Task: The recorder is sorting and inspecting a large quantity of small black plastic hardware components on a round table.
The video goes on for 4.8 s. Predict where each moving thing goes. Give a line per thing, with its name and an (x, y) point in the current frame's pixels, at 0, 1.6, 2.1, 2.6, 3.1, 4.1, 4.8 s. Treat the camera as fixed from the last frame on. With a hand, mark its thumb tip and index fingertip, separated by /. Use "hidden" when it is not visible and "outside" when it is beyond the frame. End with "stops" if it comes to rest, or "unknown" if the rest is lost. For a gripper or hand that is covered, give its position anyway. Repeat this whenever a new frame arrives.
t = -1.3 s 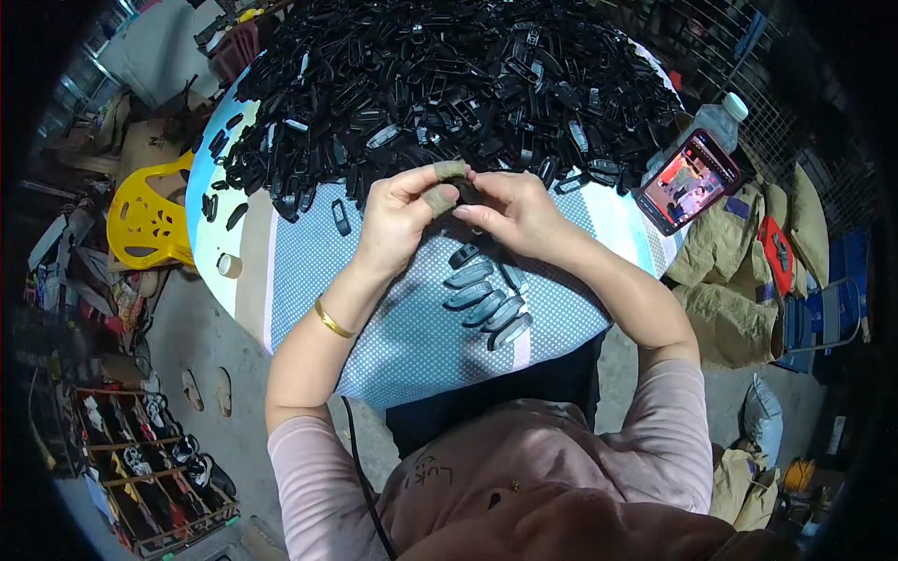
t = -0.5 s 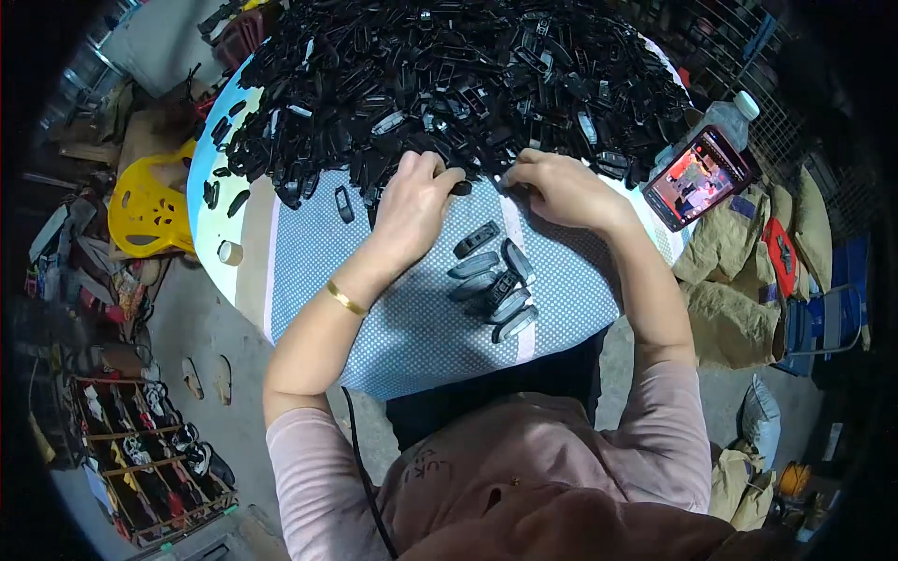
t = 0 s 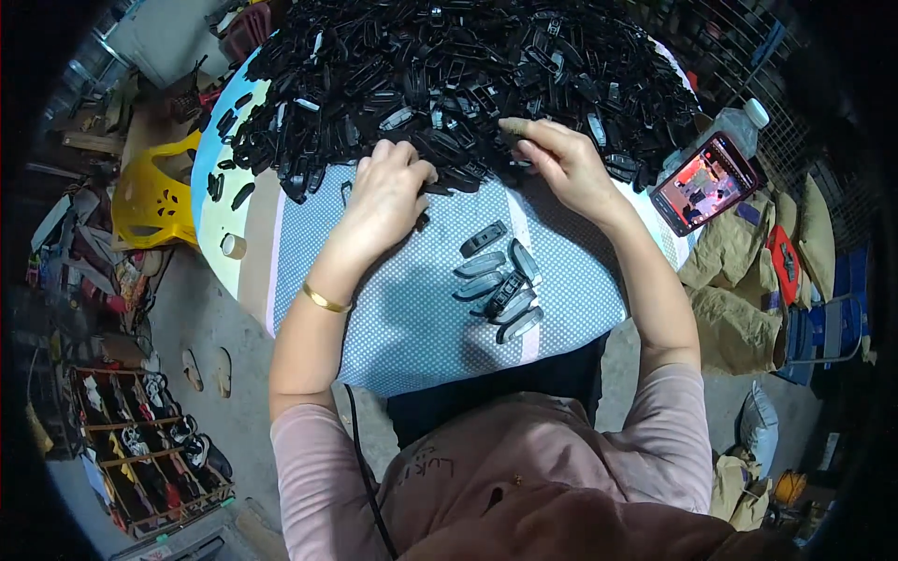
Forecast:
black plastic buckle: (516, 151) (471, 166) (478, 181) (482, 284) stops
black plastic buckle: hidden hidden hidden hidden (463, 166) (481, 180) (470, 250)
left hand: (421, 201)/(427, 175) (466, 171)/(470, 149) (456, 176)/(471, 154) (418, 224)/(425, 200) (445, 177)/(444, 144) (457, 172)/(470, 149) (405, 213)/(408, 185)
right hand: (521, 145)/(503, 126) (483, 172)/(490, 161) (466, 204)/(474, 186) (483, 224)/(489, 208) (485, 176)/(475, 157) (467, 206)/(477, 188) (485, 270)/(477, 248)

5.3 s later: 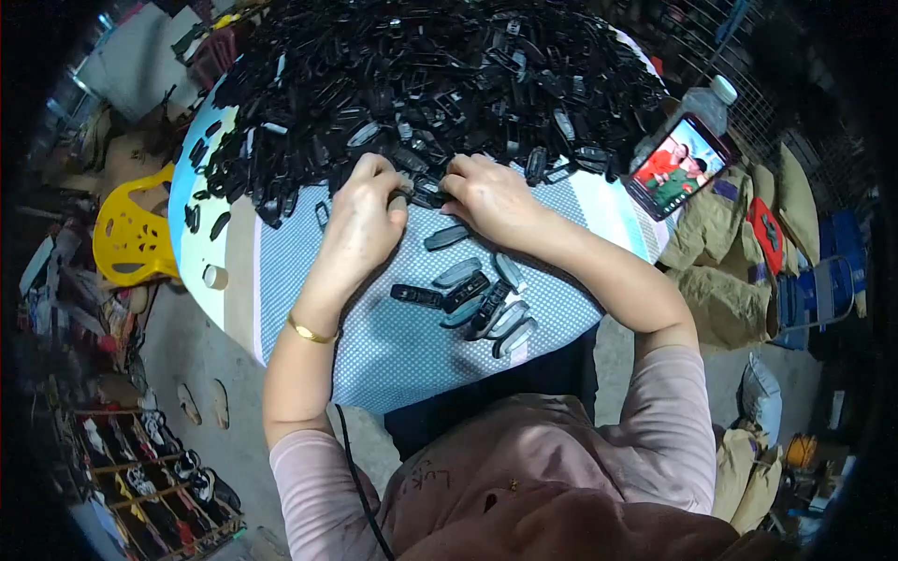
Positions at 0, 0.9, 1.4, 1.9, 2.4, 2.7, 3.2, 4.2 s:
black plastic buckle: (425, 194) (441, 182) (438, 176) (450, 191) (422, 252) (433, 270) stops
black plastic buckle: hidden hidden hidden hidden hidden (427, 194) (436, 162) (447, 173)
left hand: (396, 199)/(403, 184) (436, 190)/(443, 171) (430, 186)/(427, 158) (422, 186)/(432, 159) (434, 235)/(429, 220) (420, 215)/(422, 198) (426, 190)/(421, 164) (431, 181)/(433, 156)
right hand: (446, 208)/(449, 188) (452, 187)/(442, 160) (452, 196)/(449, 167) (437, 219)/(438, 204) (468, 181)/(466, 164) (445, 205)/(447, 192) (462, 177)/(450, 140) (447, 184)/(447, 159)

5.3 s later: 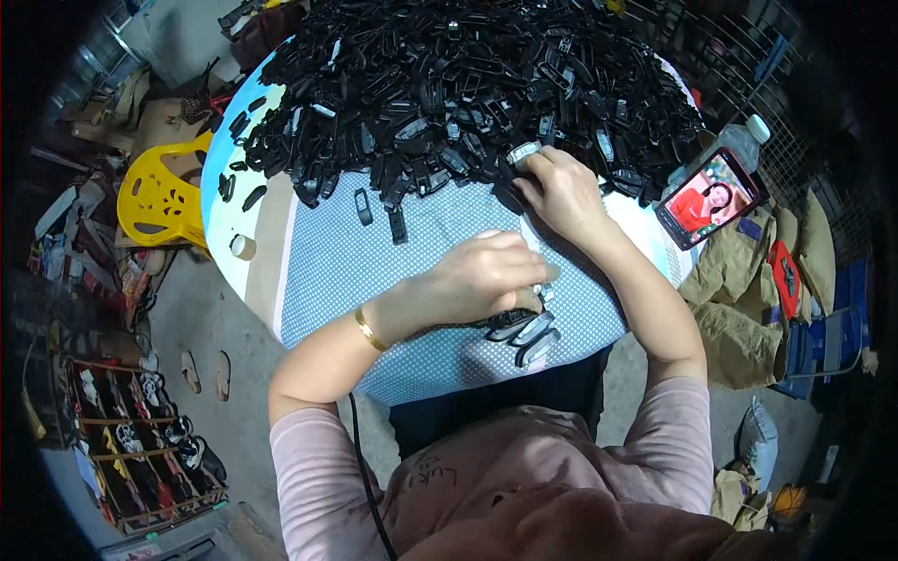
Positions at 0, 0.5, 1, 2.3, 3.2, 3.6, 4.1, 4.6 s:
black plastic buckle: hidden (433, 183) (450, 172) (487, 186) (493, 221) (501, 249) (504, 269) (504, 269)
left hand: (534, 304)/(544, 272) (412, 182)/(431, 162) (455, 186)/(456, 158) (474, 189)/(480, 156) (510, 238)/(511, 174) (522, 254)/(540, 216) (488, 190)/(490, 167) (479, 181)/(486, 156)
right hand: (519, 183)/(527, 170) (509, 205)/(510, 185) (506, 180)/(506, 157) (478, 207)/(491, 183) (525, 195)/(530, 182) (533, 169)/(535, 151) (513, 178)/(509, 149) (505, 180)/(503, 152)

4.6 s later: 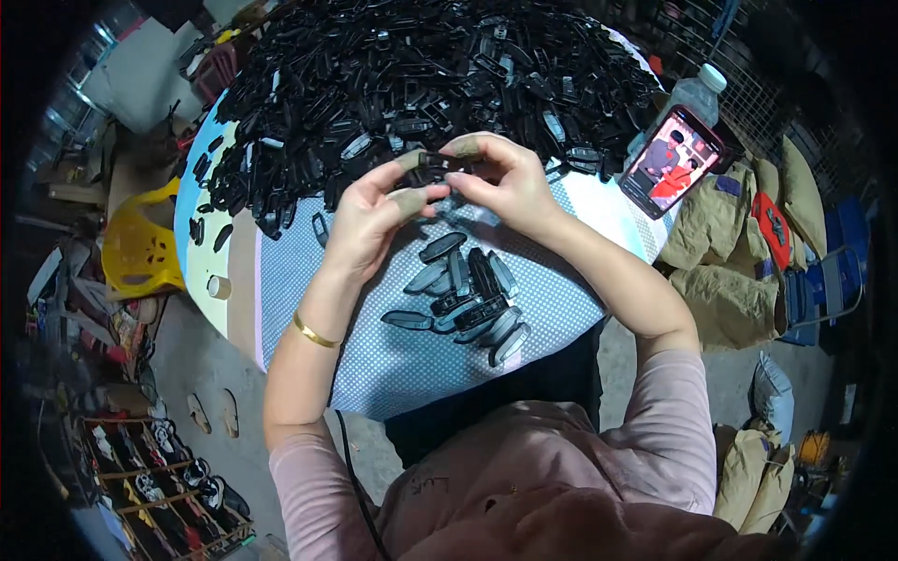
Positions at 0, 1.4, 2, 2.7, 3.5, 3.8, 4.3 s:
black plastic buckle: (443, 165) (477, 263) (483, 310) stops
black plastic buckle: hidden hidden (469, 163) (461, 136) (458, 175) (471, 153) (438, 182)
black plastic buckle insert: hidden hidden (435, 196) (432, 182) (440, 187) (447, 192) (420, 172)
left hand: (422, 187)/(429, 161) (471, 277)/(484, 241) (430, 203)/(428, 188) (426, 183)/(431, 165) (443, 199)/(447, 174) (443, 194)/(448, 172) (420, 181)/(423, 156)
right hand: (450, 181)/(445, 154) (497, 160)/(510, 154) (486, 182)/(480, 145) (463, 166)/(462, 113) (469, 182)/(443, 160) (483, 154)/(478, 135) (458, 197)/(434, 170)

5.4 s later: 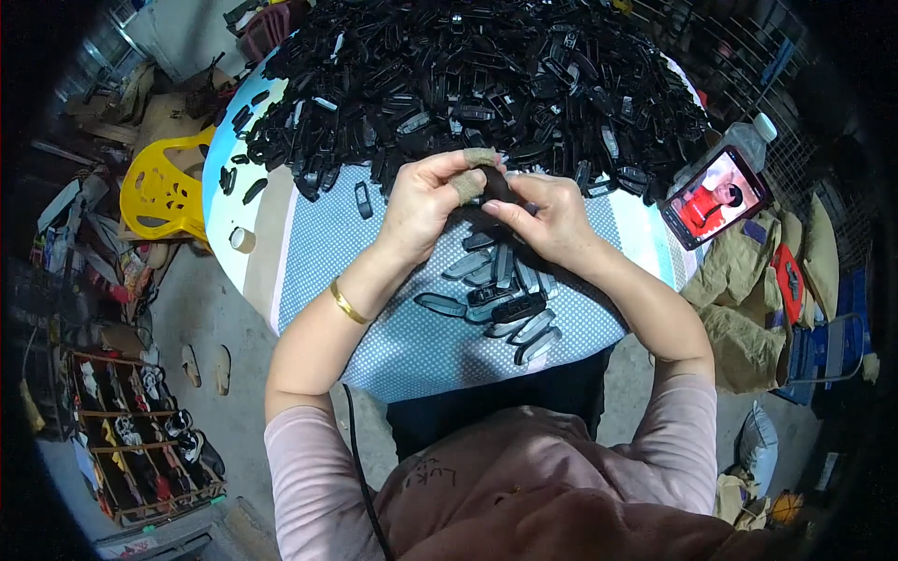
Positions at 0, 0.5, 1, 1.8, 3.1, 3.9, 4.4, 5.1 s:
black plastic buckle: (497, 185) (500, 219) (547, 279) stops
flat black plastic clip: (397, 216) (397, 216) (397, 223) (394, 300) (393, 312) stops
black plastic buckle: hidden hidden (508, 180) (497, 188) (492, 208) (494, 183) (501, 161) (496, 171)
black plastic buckle insert: hidden hidden hidden hidden hidden (453, 177) (489, 161) hidden
left hand: (482, 179)/(494, 158) (502, 233)/(522, 171) (379, 228)/(399, 211) (407, 333)/(419, 306) (286, 355)/(291, 341) (470, 206)/(461, 157) (490, 172)/(492, 147) (486, 171)/(491, 150)
right hand: (487, 211)/(495, 195) (522, 240)/(532, 217) (515, 195)/(501, 164) (503, 199)/(490, 170) (499, 223)/(488, 197) (497, 200)/(489, 171) (507, 178)/(506, 153) (495, 190)/(502, 164)

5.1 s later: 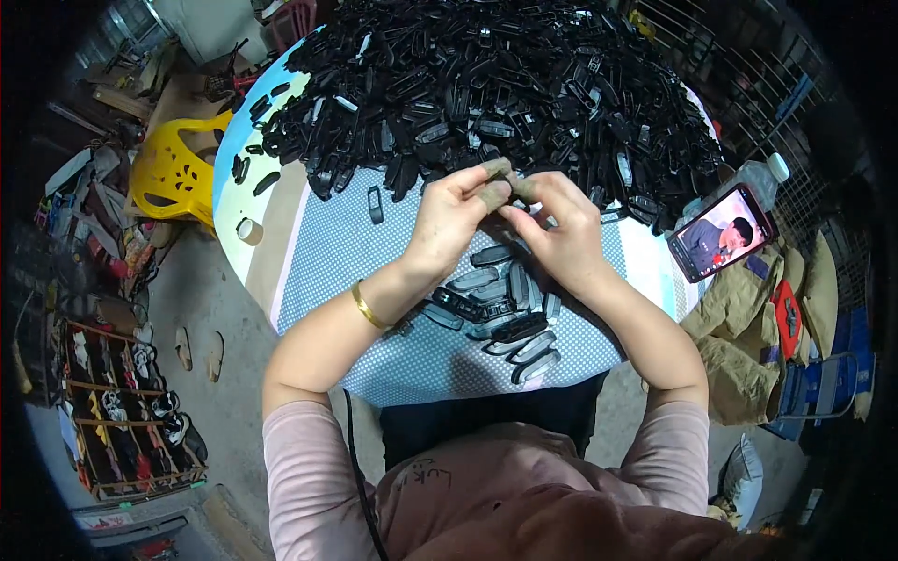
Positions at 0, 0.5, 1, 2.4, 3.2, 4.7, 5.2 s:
black plastic buckle: hidden hidden (470, 208) (492, 179) (507, 256) (498, 257) (498, 257)
left hand: (504, 189)/(510, 168) (499, 196)/(514, 175) (459, 205)/(448, 190) (479, 182)/(484, 157) (508, 249)/(523, 223) (498, 171)/(511, 167) (493, 184)/(499, 157)
right hand: (510, 208)/(520, 184) (501, 225)/(509, 205) (491, 227)/(488, 209) (502, 187)/(496, 173) (563, 144)/(549, 121) (537, 173)/(525, 142) (519, 171)/(510, 169)

